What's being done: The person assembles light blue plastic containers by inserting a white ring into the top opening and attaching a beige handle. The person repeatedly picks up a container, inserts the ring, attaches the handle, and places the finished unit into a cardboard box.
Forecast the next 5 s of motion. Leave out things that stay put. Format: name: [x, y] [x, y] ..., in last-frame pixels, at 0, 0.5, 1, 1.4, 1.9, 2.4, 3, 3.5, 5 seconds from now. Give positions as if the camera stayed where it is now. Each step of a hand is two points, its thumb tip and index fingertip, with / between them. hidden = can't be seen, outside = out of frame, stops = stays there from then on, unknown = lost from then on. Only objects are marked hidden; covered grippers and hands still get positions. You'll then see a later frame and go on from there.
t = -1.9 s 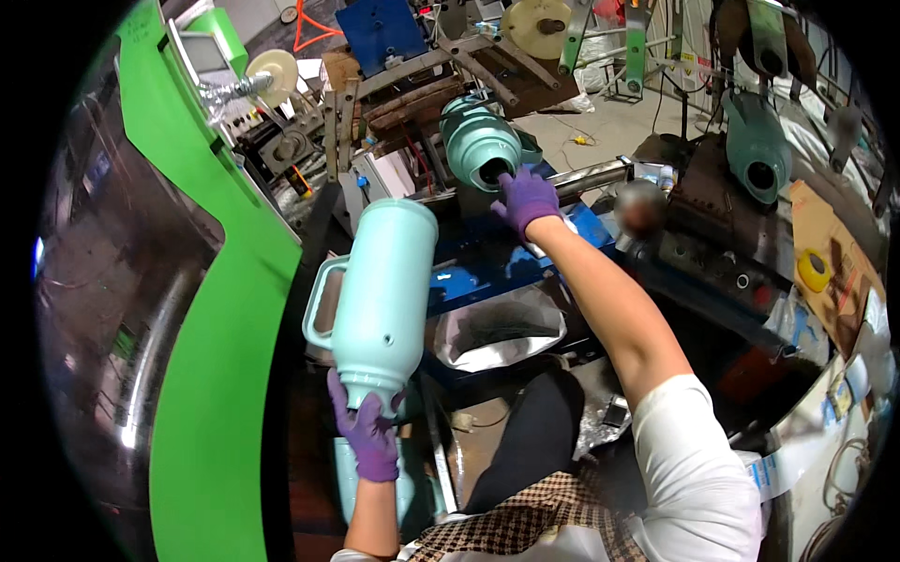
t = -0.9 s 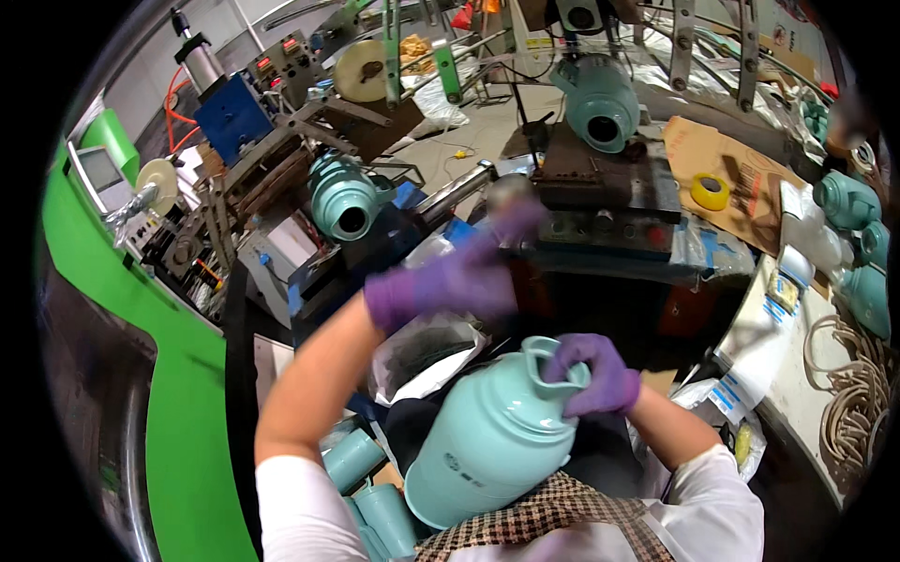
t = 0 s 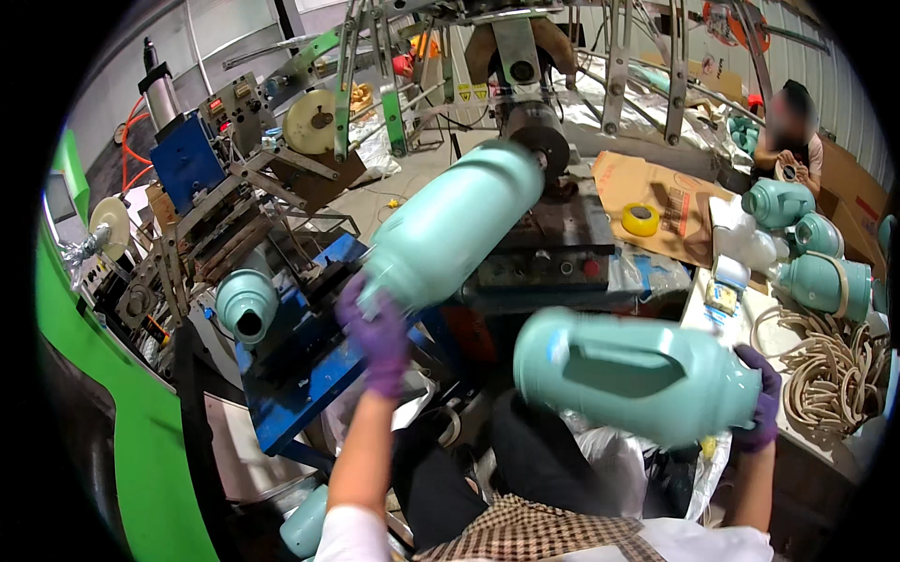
light blue plastic container: [453, 225] [538, 138] [535, 165] stops
light blue plastic container: [636, 377] [613, 460] [539, 408] [459, 449] [464, 456] [441, 457] [493, 448] [481, 458] hidden
beige curved handle: hidden hidden hidden hidden [699, 226] [413, 503] [456, 311] [460, 308] hidden
left hand: [390, 295]/[370, 278] [550, 183]/[553, 163] [491, 408]/[480, 359] [427, 359]/[441, 344] [420, 382]/[427, 374] [403, 388]/[421, 377] [433, 368]/[433, 331] [434, 385]/[413, 337] outside
right hand: [729, 391]/[728, 351] [721, 441]/[706, 414] [674, 337]/[665, 307] [765, 323]/[769, 316] [718, 305]/[717, 290] [452, 447]/[429, 432] [517, 343]/[484, 342] [513, 331]/[470, 356] [511, 375]/[488, 368]

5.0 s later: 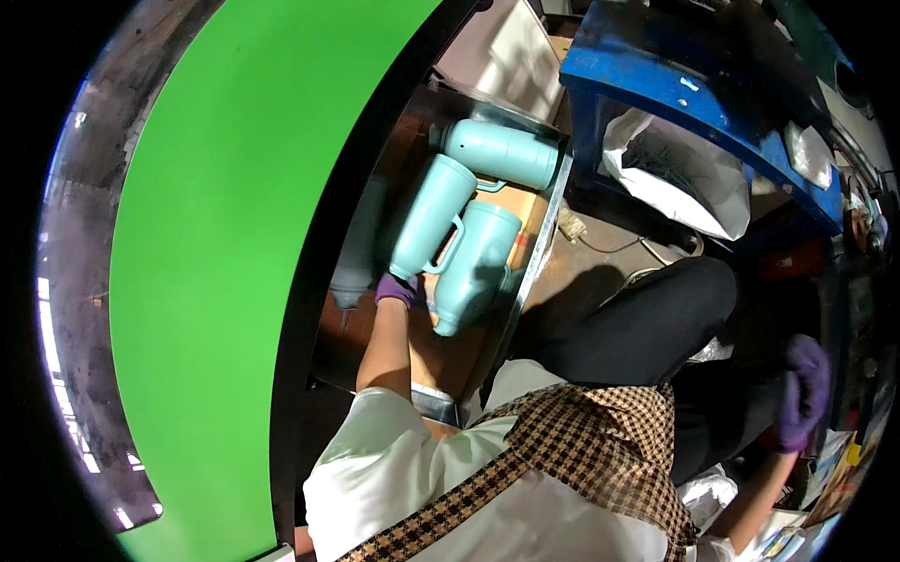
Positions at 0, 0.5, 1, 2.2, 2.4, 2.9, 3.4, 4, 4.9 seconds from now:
light blue plastic container: [430, 218] [619, 280] [645, 265] [716, 237] [740, 269] [732, 256] [735, 247] [758, 271] [717, 321]
small white ring: hidden hidden hidden [747, 491] [753, 365] hidden hidden hidden hidden
left hand: [407, 269]/[410, 269] [621, 339]/[641, 288] [638, 364]/[675, 343] [689, 289]/[732, 177] [698, 323]/[763, 211] [700, 350]/[747, 286] [705, 346]/[752, 339] [725, 376]/[773, 371] [621, 411]/[638, 427]
right hand: [794, 382]/[802, 355] [617, 359]/[630, 321] [628, 354]/[638, 341] [733, 490]/[741, 486] [731, 394]/[749, 365] [704, 328]/[707, 321] [689, 328]/[689, 324] [695, 377]/[702, 360] [735, 524]/[742, 528]

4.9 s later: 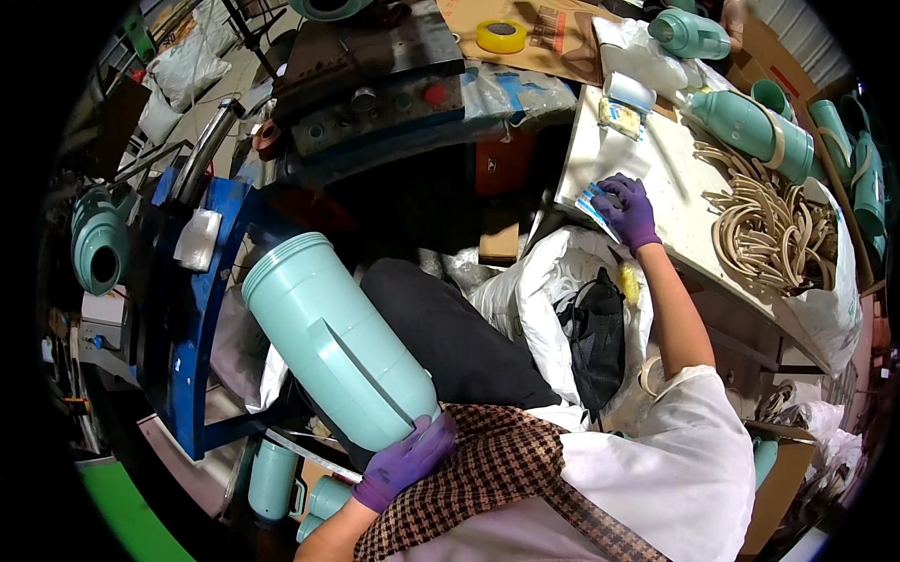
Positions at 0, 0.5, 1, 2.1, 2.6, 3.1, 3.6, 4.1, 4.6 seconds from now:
light blue plastic container: [101, 244] [101, 244] [101, 244] [102, 310] [96, 281] stops
light blue plastic container: [330, 7] [330, 7] [330, 7] [330, 7] [330, 7] outside [573, 317] [470, 349] [327, 392]
light blue plastic container: [342, 344] [352, 345] [341, 355] [398, 311] [373, 407] [261, 391] [294, 10] outside outside
white strip of blue labels: [602, 201] [604, 213] [606, 230] stops
left hand: [429, 442]/[446, 422] [441, 430]/[460, 419] [471, 431]/[477, 404] [168, 371]/[136, 346] [255, 285]/[231, 153] [148, 410]/[148, 387] [303, 103]/[264, 77] [464, 189]/[498, 71] [226, 348]/[220, 312]
right hand: [595, 203]/[601, 188] [556, 220]/[552, 205] [303, 314]/[267, 242] [536, 218]/[499, 186] [439, 360]/[415, 309] outside [701, 312]/[692, 265] [574, 290]/[517, 236] [747, 204]/[745, 188]

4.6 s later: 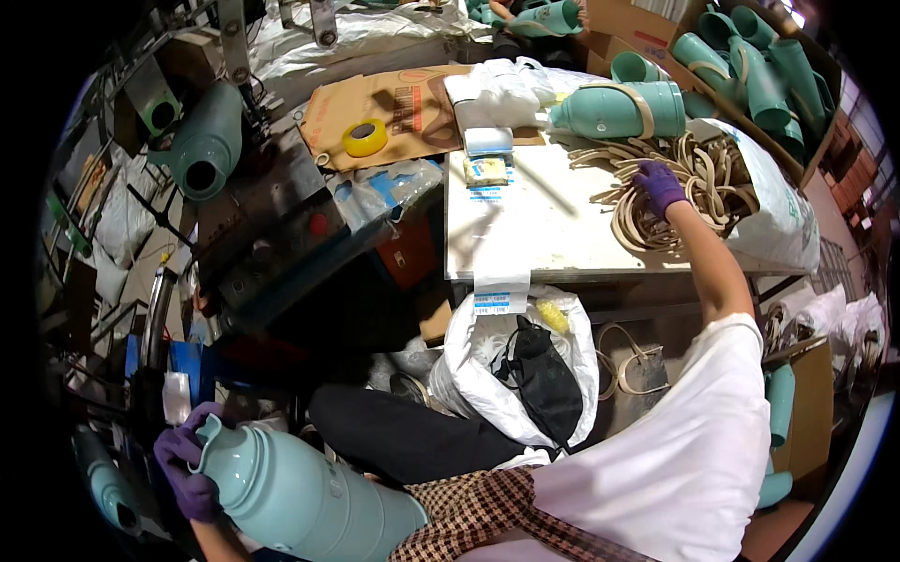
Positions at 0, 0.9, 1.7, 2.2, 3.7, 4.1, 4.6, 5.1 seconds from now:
light blue plastic container: [309, 495] [326, 476] [289, 525] [310, 509] hidden hidden hidden [562, 148]
light blue plastic container: hidden hidden hidden outside outside outside outside [266, 526]
beige curved handle: hidden [489, 77] [256, 500] [231, 354] hidden hidden hidden [625, 112]
left hand: [219, 471]/[208, 448] [249, 427]/[251, 409] [251, 474]/[251, 452] [256, 484]/[240, 451] outside outside [322, 546]/[281, 543] [343, 520]/[325, 502]
right hand: [644, 185]/[636, 172] [518, 149]/[518, 165] [276, 497]/[243, 484] [281, 360]/[255, 384] [305, 409]/[290, 418] [352, 506]/[335, 517] [360, 556]/[317, 560] [377, 529]/[366, 524]

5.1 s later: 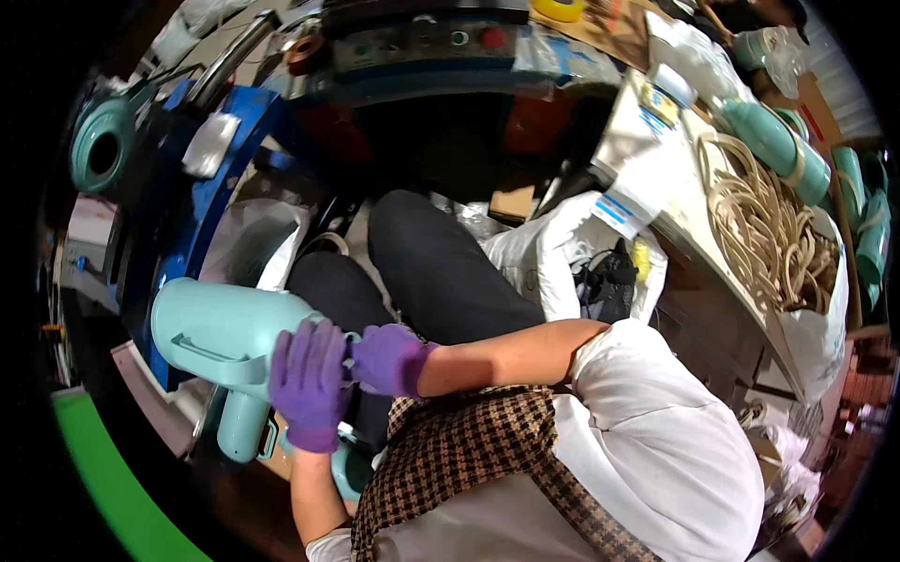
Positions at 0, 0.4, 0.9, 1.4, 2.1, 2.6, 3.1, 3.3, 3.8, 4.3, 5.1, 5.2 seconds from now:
light blue plastic container: [104, 140] [104, 140] [104, 140] [104, 140] [104, 140] [104, 140] [361, 165] [506, 273] [502, 320] [244, 349] outside outside
light blue plastic container: outside outside outside outside outside outside outside outside outside outside [614, 302] [594, 286]
light blue plastic container: [242, 337] [220, 333] [311, 271] [346, 270] [327, 285] [239, 391] [87, 303] [78, 163] [64, 212] [56, 260] stops
white strip of blue labels: [626, 207] [620, 209] [628, 209] [636, 191] [625, 205] stops
left hand: [339, 358]/[335, 330] [213, 356]/[166, 337] [397, 400]/[414, 384] [418, 384]/[445, 375] [459, 372]/[476, 355] [317, 469]/[276, 453] [159, 370]/[107, 370] [131, 168]/[140, 120] [201, 103]/[187, 53] [156, 367]/[133, 302] outside outside
right hand: [365, 382]/[354, 371] [631, 223]/[641, 220] [628, 216]/[644, 203] [638, 206]/[645, 194] [322, 221]/[333, 213] [212, 249]/[178, 192] [575, 146]/[534, 102] [664, 184]/[613, 133] [589, 213]/[573, 152] [403, 7]/outside [757, 275]/[724, 280] [711, 257]/[697, 253]

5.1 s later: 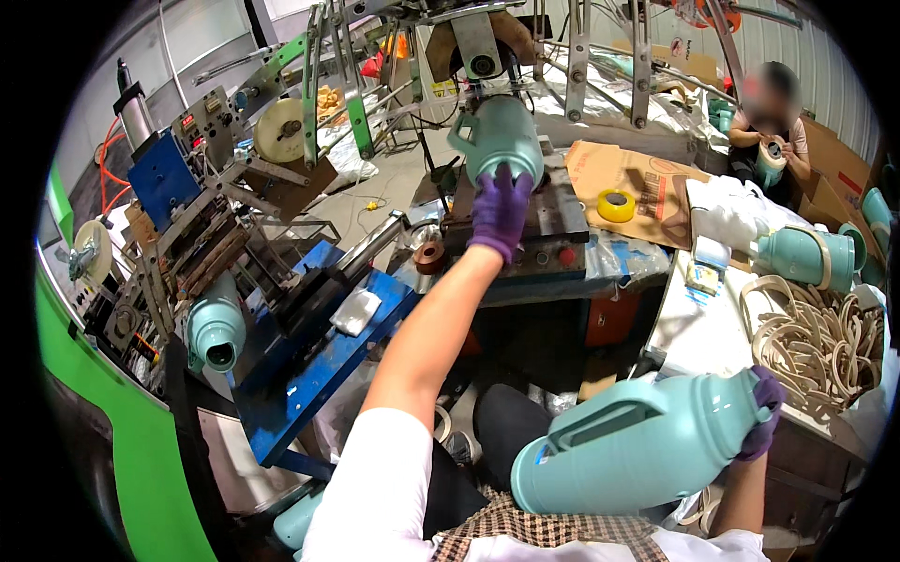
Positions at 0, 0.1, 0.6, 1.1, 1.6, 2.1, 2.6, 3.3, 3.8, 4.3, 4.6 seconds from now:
light blue plastic container: [647, 447] [626, 435] [522, 409] [480, 448] [463, 447] [446, 460] [481, 449] [772, 239] hidden hidden hidden
beige curved handle: hidden hidden hidden [754, 294] [467, 272] [350, 391] [424, 314] [788, 258] hidden hidden hidden
left hand: [516, 193]/[525, 177] [505, 173]/[507, 158] [478, 390]/[475, 342] [464, 351]/[471, 348] [413, 367]/[437, 359] [380, 385]/[397, 375] [429, 393]/[424, 386] [423, 472]/[450, 472] outside outside outside/[323, 561]
right hand: [762, 392]/[746, 409] [715, 394]/[711, 395] [672, 281]/[681, 255] [817, 270]/[826, 266] [531, 330]/[514, 333] [450, 420]/[431, 399] [496, 328]/[449, 342] [774, 292]/[768, 285] [617, 257]/[607, 236] [466, 430]/[456, 429] [434, 509]/[418, 507]

